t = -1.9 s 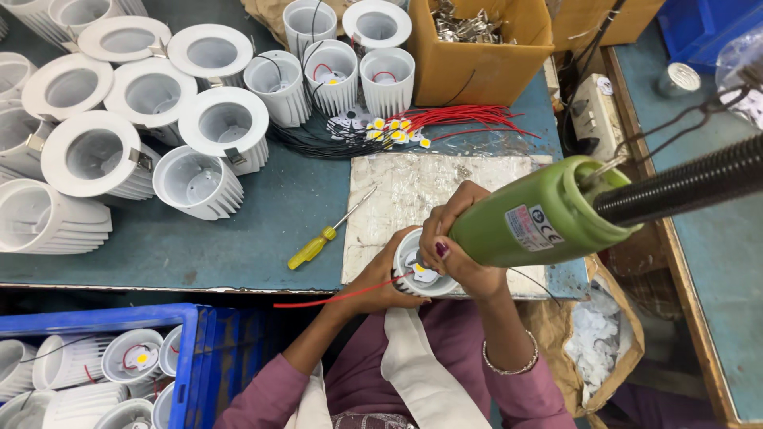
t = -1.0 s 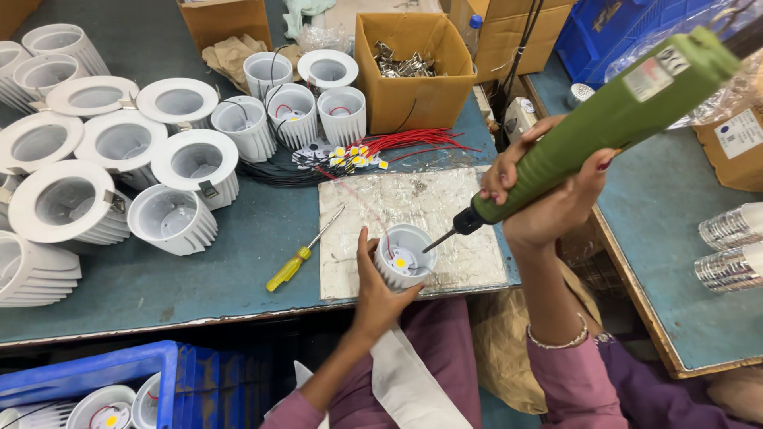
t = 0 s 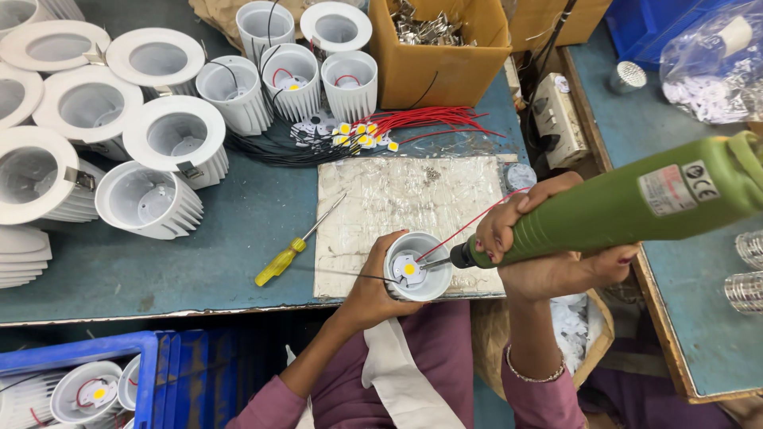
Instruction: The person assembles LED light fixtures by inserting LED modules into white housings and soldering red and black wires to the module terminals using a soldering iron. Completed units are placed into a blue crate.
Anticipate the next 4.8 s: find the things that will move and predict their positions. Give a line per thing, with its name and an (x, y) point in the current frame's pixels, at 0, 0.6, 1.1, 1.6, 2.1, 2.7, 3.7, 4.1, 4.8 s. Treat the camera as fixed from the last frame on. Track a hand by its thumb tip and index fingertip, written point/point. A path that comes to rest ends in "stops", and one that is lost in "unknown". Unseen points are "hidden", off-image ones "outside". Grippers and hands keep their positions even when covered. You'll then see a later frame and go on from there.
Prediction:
green electric screwdriver: (614, 205) (573, 219) (549, 210) (570, 207) (553, 204) (539, 215) outside stops
white ribbed housing with wired LED: (417, 267) (418, 263) (419, 266) (419, 266) (420, 267) (423, 265) (420, 282) (421, 277) (416, 292)
left hand: (422, 304)/(406, 234) (423, 300)/(405, 232) (424, 301)/(407, 233) (424, 302)/(407, 232) (422, 301)/(408, 231) (424, 300)/(411, 232) (425, 314)/(411, 244) (422, 315)/(402, 239) (416, 288)/(415, 251)
right hand: (646, 258)/(535, 207) (538, 261)/(505, 236) (513, 281)/(497, 246) (653, 282)/(499, 235) (623, 292)/(499, 234) (624, 312)/(504, 240) (641, 268)/(693, 256) (433, 294)/(439, 268) (472, 281)/(469, 259)

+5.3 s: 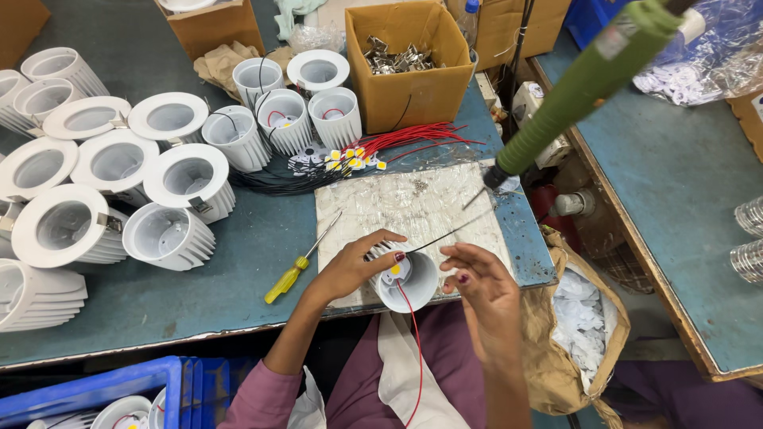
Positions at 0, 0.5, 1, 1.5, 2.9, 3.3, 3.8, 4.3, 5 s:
left hand: (398, 259)/(404, 244) (404, 267)/(411, 248) (392, 240)/(406, 241) (391, 244)/(395, 233) (425, 274)/(384, 237) (412, 267)/(395, 239) (385, 239)/(389, 221) (312, 158)/(323, 154) (382, 249)/(387, 232)
right hand: (460, 275)/(459, 250) (450, 248)/(467, 238) (443, 288)/(444, 283) (413, 284)/(419, 282) (417, 279)/(423, 285) (402, 286)/(404, 279) (421, 265)/(416, 240) (424, 264)/(416, 242) (420, 292)/(419, 262)

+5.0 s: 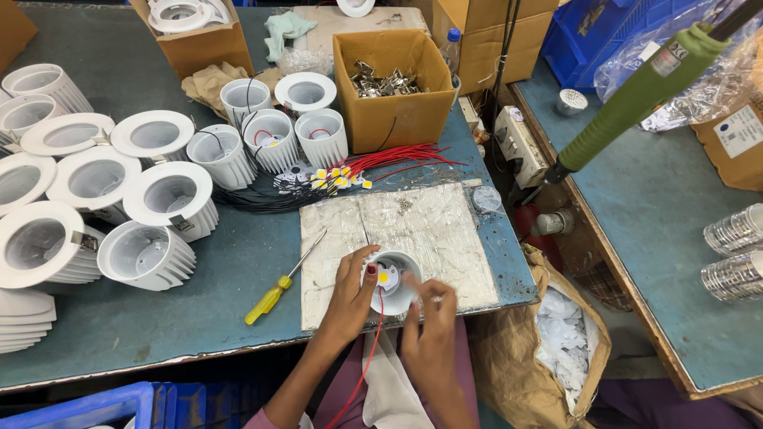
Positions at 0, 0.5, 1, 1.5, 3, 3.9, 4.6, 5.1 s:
white ribbed housing with wired LED: (390, 282) (395, 287) (398, 291) (395, 289) (403, 307) (382, 288) stops
left hand: (372, 264)/(377, 247) (377, 277)/(378, 254) (383, 288)/(385, 258) (384, 288)/(384, 256) (398, 328)/(405, 280) (362, 277)/(382, 253) (367, 283)/(380, 249) (371, 282)/(385, 251)
right hand: (410, 307)/(408, 278) (450, 298)/(445, 283) (408, 301)/(416, 301) (401, 296)/(410, 298) (440, 272)/(433, 267) (414, 227)/(403, 225) (393, 238)/(389, 241) (395, 239)/(391, 243)

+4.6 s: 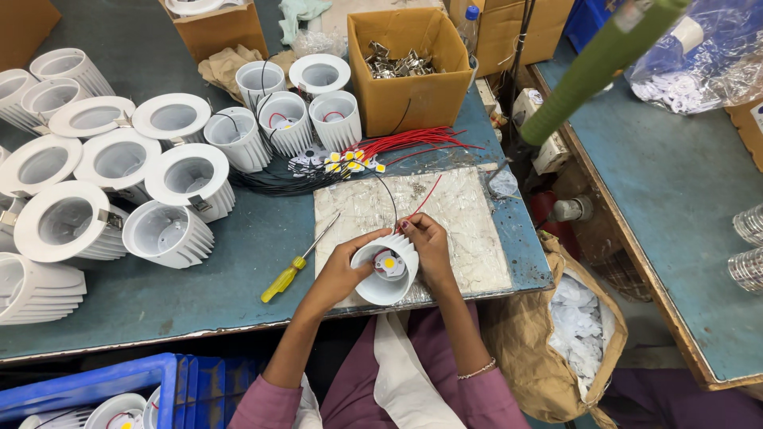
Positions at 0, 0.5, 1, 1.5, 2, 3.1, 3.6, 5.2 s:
white ribbed housing with wired LED: (385, 268) (387, 273) (388, 274) (388, 270) (383, 274) (388, 275) (388, 274) outside
left hand: (377, 267)/(391, 234) (382, 267)/(396, 236) (377, 268)/(395, 235) (372, 261)/(390, 233) (371, 262)/(384, 234) (378, 258)/(385, 239) (382, 259)/(378, 243) outside
right hand: (404, 223)/(400, 226) (407, 224)/(403, 228) (408, 224)/(404, 228) (409, 224)/(405, 228) (407, 226)/(404, 232) (420, 222)/(417, 233) (417, 226)/(416, 232) unknown

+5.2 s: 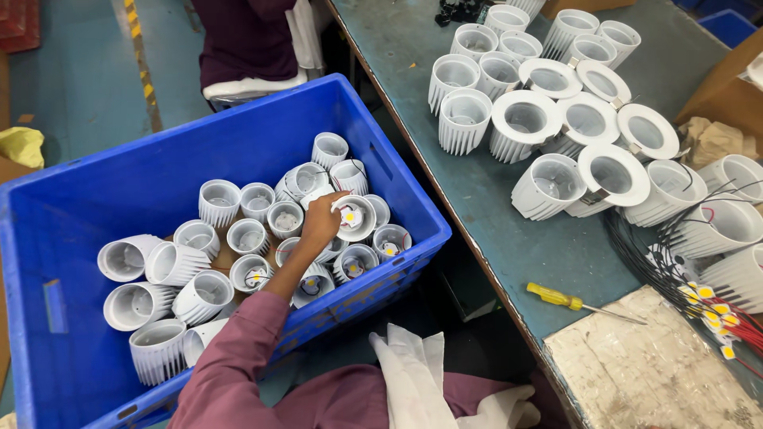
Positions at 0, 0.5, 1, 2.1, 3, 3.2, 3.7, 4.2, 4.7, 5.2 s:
white ribbed housing with wired LED: (354, 218) (391, 227) (398, 238) (439, 249) hidden hidden hidden hidden hidden hidden
empty white ribbed housing: (548, 187) (548, 187) (548, 187) (572, 271) (690, 426) stops
left hand: (337, 210)/(348, 191) (378, 220)/(391, 201) (387, 233)/(399, 212) (583, 318)/(596, 252) (741, 360)/(757, 359) (761, 357)/(762, 355) outside outside stops

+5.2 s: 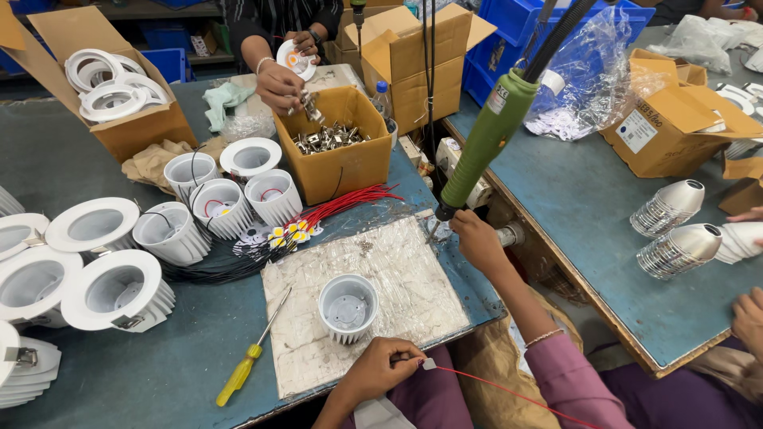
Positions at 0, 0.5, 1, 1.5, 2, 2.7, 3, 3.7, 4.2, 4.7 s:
LED module with red and black wires: (429, 363) (427, 359) (427, 349) (434, 330) (426, 308) stops
small white applicator stick: (447, 229) (456, 223) (462, 235) (464, 229) (455, 278) (435, 312) (432, 317) (443, 309) (438, 309) (437, 308)
left hand: (418, 364)/(420, 365) (417, 360)/(420, 360) (418, 353)/(420, 350) (422, 332)/(422, 335) (413, 311)/(422, 317) stops
right hand: (462, 232)/(451, 227) (465, 221)/(463, 221) (473, 227)/(473, 230) (480, 227)/(476, 229) (479, 280)/(474, 278) (446, 322)/(447, 314) (445, 332)/(438, 322) (458, 310)/(454, 305) (457, 320)/(452, 313) (454, 317)/(450, 309)

